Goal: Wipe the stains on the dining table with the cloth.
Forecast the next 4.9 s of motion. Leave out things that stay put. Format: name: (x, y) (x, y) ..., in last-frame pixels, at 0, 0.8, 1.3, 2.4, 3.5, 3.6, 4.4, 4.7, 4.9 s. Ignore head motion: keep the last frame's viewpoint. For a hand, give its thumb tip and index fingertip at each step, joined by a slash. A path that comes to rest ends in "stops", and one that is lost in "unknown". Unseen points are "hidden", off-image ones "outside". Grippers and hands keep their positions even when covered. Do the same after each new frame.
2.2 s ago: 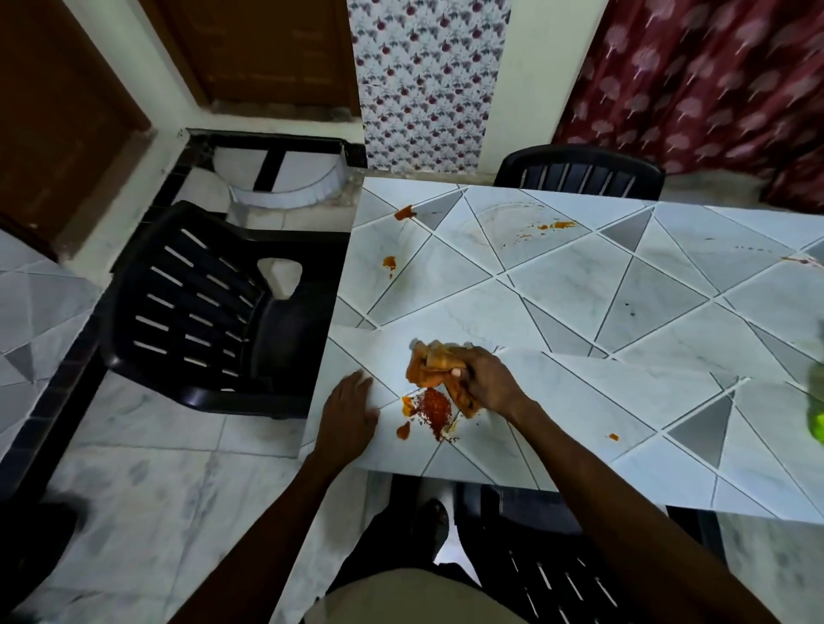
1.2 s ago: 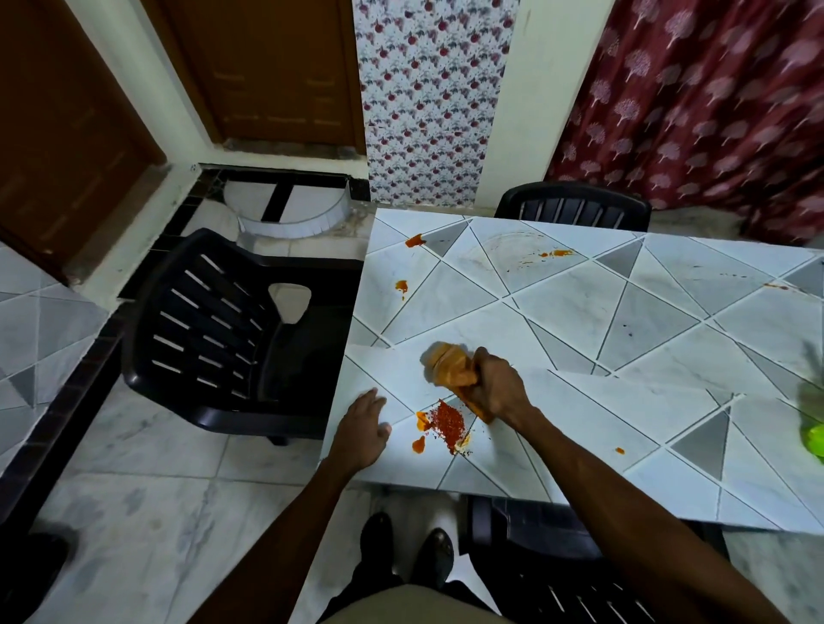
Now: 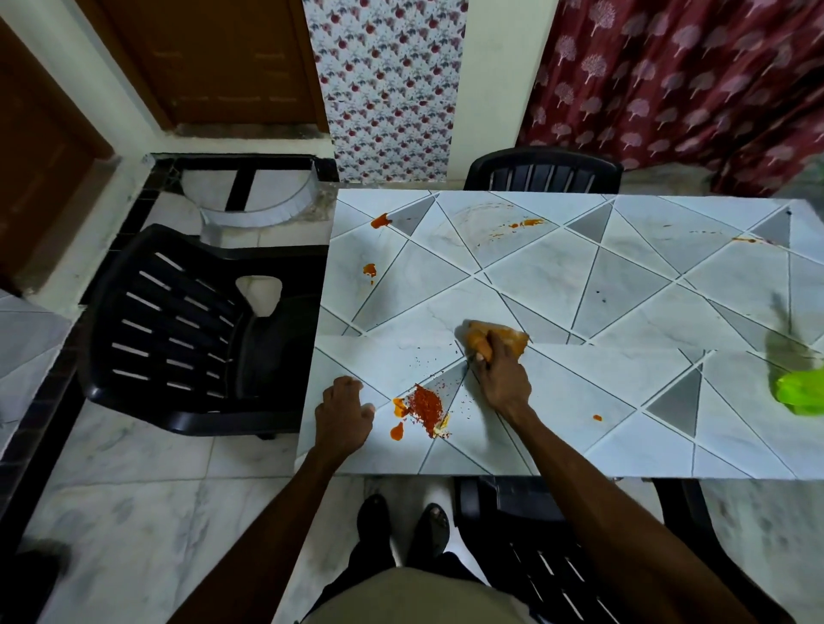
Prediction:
orange cloth: (494, 340) (402, 291) (424, 352) (446, 376) (482, 270) (468, 276) (463, 380) (530, 362) (568, 375)
left hand: (371, 404)/(359, 385) (376, 409)/(358, 384) (376, 411)/(357, 385) (374, 413)/(359, 386) (369, 388)/(362, 372) (369, 385)/(362, 371) (360, 396)/(363, 374) stops
right hand: (475, 354)/(489, 337) (400, 317)/(394, 296) (443, 381)/(414, 367) (451, 394)/(439, 377) (477, 289)/(486, 262) (464, 297)/(466, 267) (479, 391)/(456, 369) (551, 370)/(542, 354) (588, 383)/(576, 371)

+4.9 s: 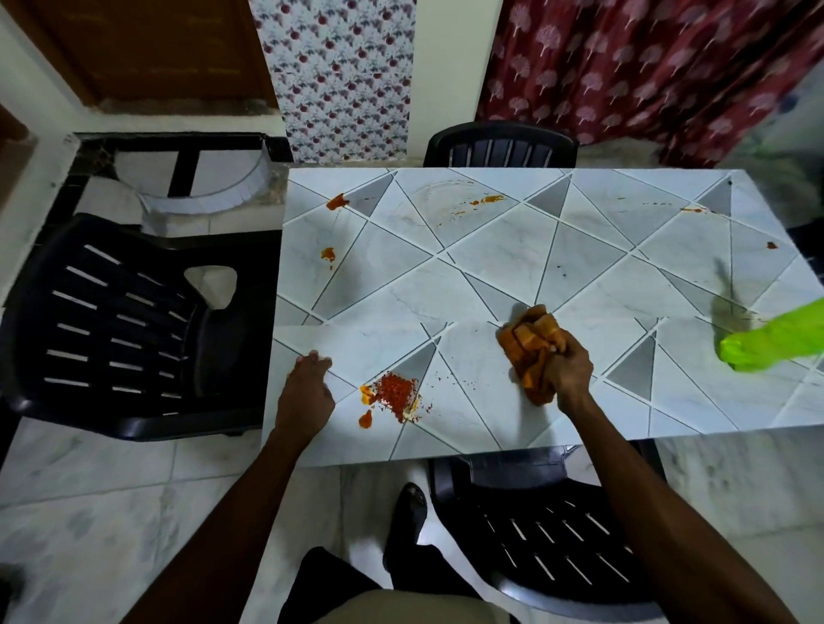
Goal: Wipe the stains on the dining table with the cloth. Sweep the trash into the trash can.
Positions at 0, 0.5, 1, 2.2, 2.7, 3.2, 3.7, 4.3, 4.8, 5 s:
orange cloth: (532, 349) (433, 357) (395, 366) outside outside outside outside outside outside outside
black trash can with liner: (5, 598) (5, 598) (5, 598) (5, 598) (5, 598) (16, 610) (1, 607) outside (154, 558) (215, 567)
left hand: (323, 387)/(325, 362) (324, 389)/(323, 360) (302, 406)/(307, 395) outside outside outside outside outside outside outside
right hand: (551, 355)/(539, 344) (439, 379)/(445, 347) (413, 356)/(401, 337) outside outside outside outside outside outside outside

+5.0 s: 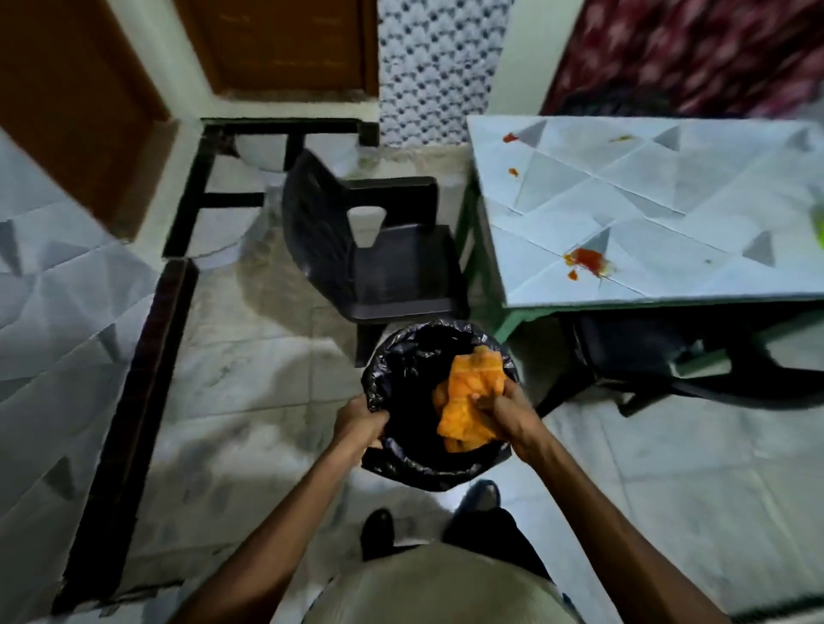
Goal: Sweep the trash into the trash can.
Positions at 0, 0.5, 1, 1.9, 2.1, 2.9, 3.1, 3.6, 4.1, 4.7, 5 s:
orange cloth: (471, 398) (615, 388) (629, 349) (587, 213) (582, 227) (649, 227) (634, 238) (567, 299) (655, 247) (565, 320) (506, 354)
black trash can with liner: (438, 404) (532, 413) (554, 387) (563, 375) (569, 372) (568, 370) (567, 370) (557, 374) (566, 369) (540, 383) (496, 398)
left hand: (390, 414)/(390, 410) (516, 416)/(512, 406) (550, 397)/(546, 385) (587, 376)/(572, 390) (595, 372)/(579, 384) (584, 381)/(577, 380) (585, 383)/(577, 383) (569, 387)/(563, 385) (577, 387)/(568, 386) (554, 403)/(536, 405) (492, 433)/(478, 435)
right hand: (475, 399)/(477, 378) (611, 395)/(613, 372) (633, 358)/(620, 335) (596, 235)/(582, 224) (593, 249)/(572, 233) (659, 218)/(640, 210) (642, 246)/(628, 238) (580, 305)/(557, 301) (668, 259)/(659, 245) (576, 317)/(551, 311) (507, 350)/(486, 347)

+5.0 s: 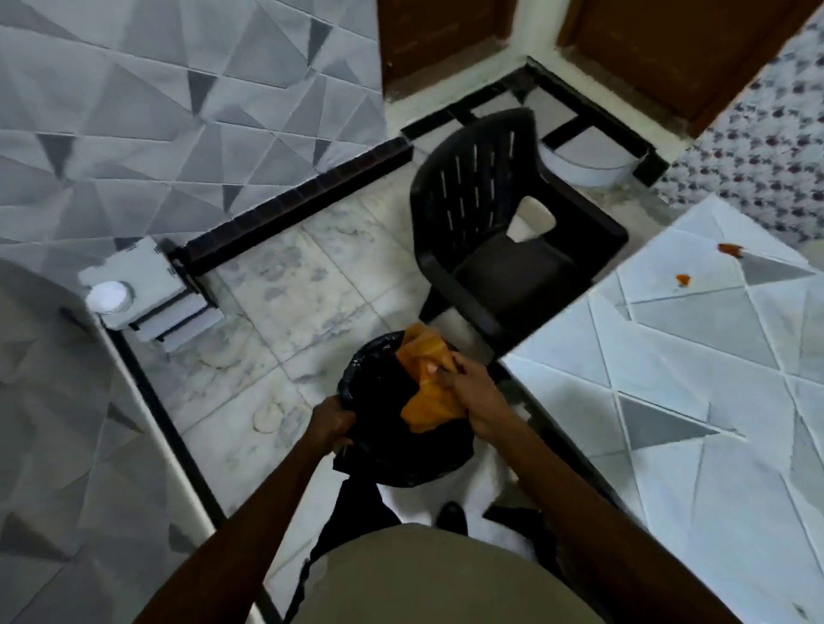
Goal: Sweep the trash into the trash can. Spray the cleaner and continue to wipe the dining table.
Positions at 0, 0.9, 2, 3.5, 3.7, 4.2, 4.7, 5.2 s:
orange cloth: (429, 378) (228, 208) (227, 232) (223, 146) (271, 209) (413, 412) outside outside
black trash can with liner: (404, 410) (216, 226) (216, 243) (217, 242) (217, 242) hidden hidden hidden
left hand: (358, 414)/(356, 407) (186, 243)/(195, 256) (215, 266)/(207, 272) (213, 135)/(230, 139) (259, 192)/(280, 191) (416, 391)/(442, 381) outside/(735, 594) outside
right hand: (425, 371)/(430, 359) (219, 208)/(228, 207) (227, 226)/(229, 232) (219, 148)/(238, 149) (265, 224)/(288, 213) (398, 420)/(438, 422) outside outside

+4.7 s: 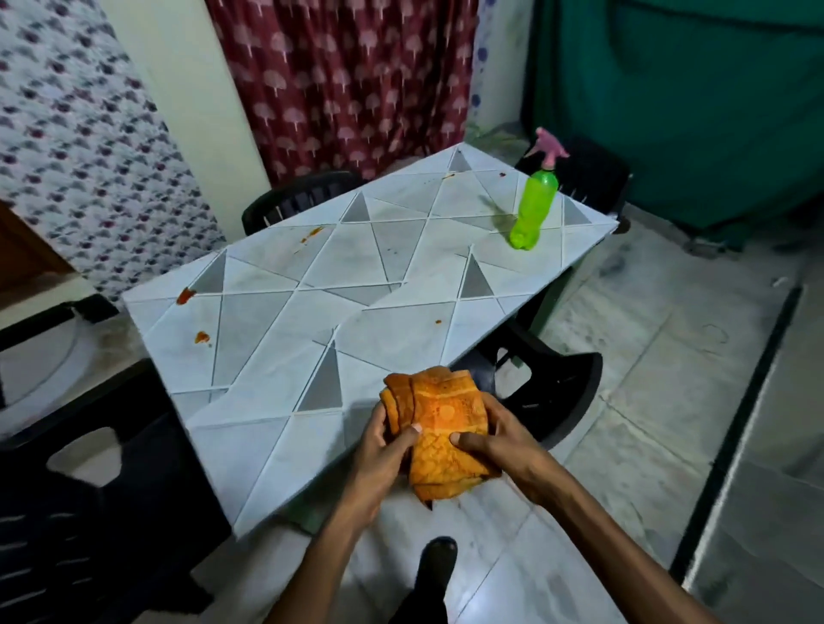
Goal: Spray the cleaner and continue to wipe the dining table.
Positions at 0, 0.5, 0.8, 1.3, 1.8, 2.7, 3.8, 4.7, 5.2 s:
orange cloth: (438, 430) (549, 316) (601, 263) (542, 257) (438, 290) (376, 324) stops
green spray bottle with pink nozzle: (536, 202) (536, 202) (536, 202) (536, 202) (536, 202) (536, 202) (541, 193) (456, 217) (477, 202)
left hand: (425, 424)/(408, 390) (550, 301)/(535, 287) (616, 247)/(576, 237) (552, 256)/(528, 239) (442, 293)/(421, 268) (465, 281)/(454, 279) (527, 268)/(495, 267) (426, 234)/(400, 246) (432, 211)/(406, 218)
right hand: (451, 436)/(456, 396) (570, 323)/(562, 293) (634, 265)/(616, 235) (578, 248)/(544, 231) (468, 288)/(450, 277) (487, 265)/(484, 264) (537, 164)/(512, 148) (418, 179)/(399, 181) (434, 168)/(428, 168)

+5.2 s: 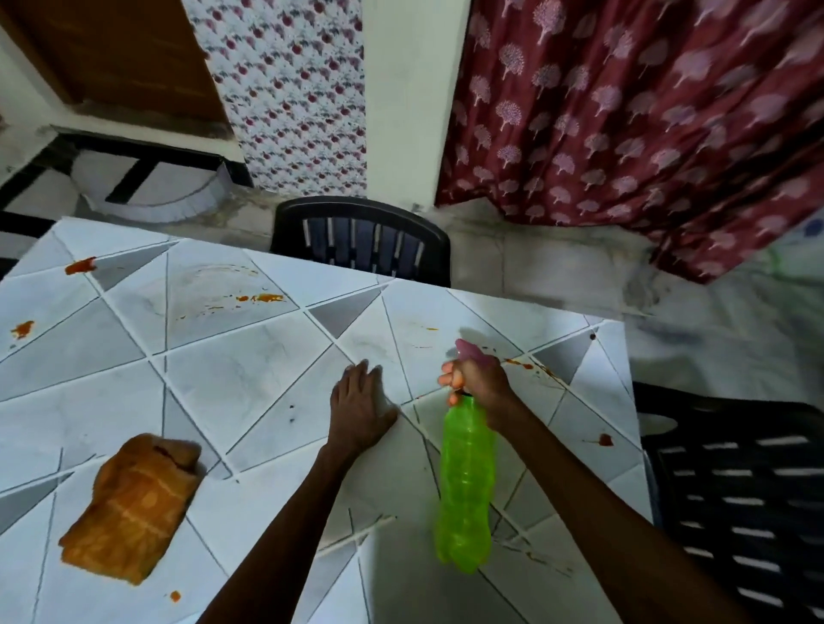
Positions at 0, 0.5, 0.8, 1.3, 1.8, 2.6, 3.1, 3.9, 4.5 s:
green spray bottle with pink nozzle: (467, 471) (635, 544) (656, 589) (503, 556) (425, 587) outside outside outside outside
left hand: (399, 411)/(378, 377) (501, 444)/(480, 391) (488, 454)/(470, 402) (392, 472)/(359, 426) (320, 509)/(277, 466) (387, 544)/(337, 484) (467, 590)/(431, 521) outside/(528, 569) outside/(482, 622)
right hand: (453, 362)/(447, 354) (654, 435)/(649, 423) (652, 474)/(643, 444) (484, 426)/(471, 416) (356, 480)/(338, 460) (472, 558)/(447, 566) (605, 568)/(571, 528) outside/(718, 596) outside

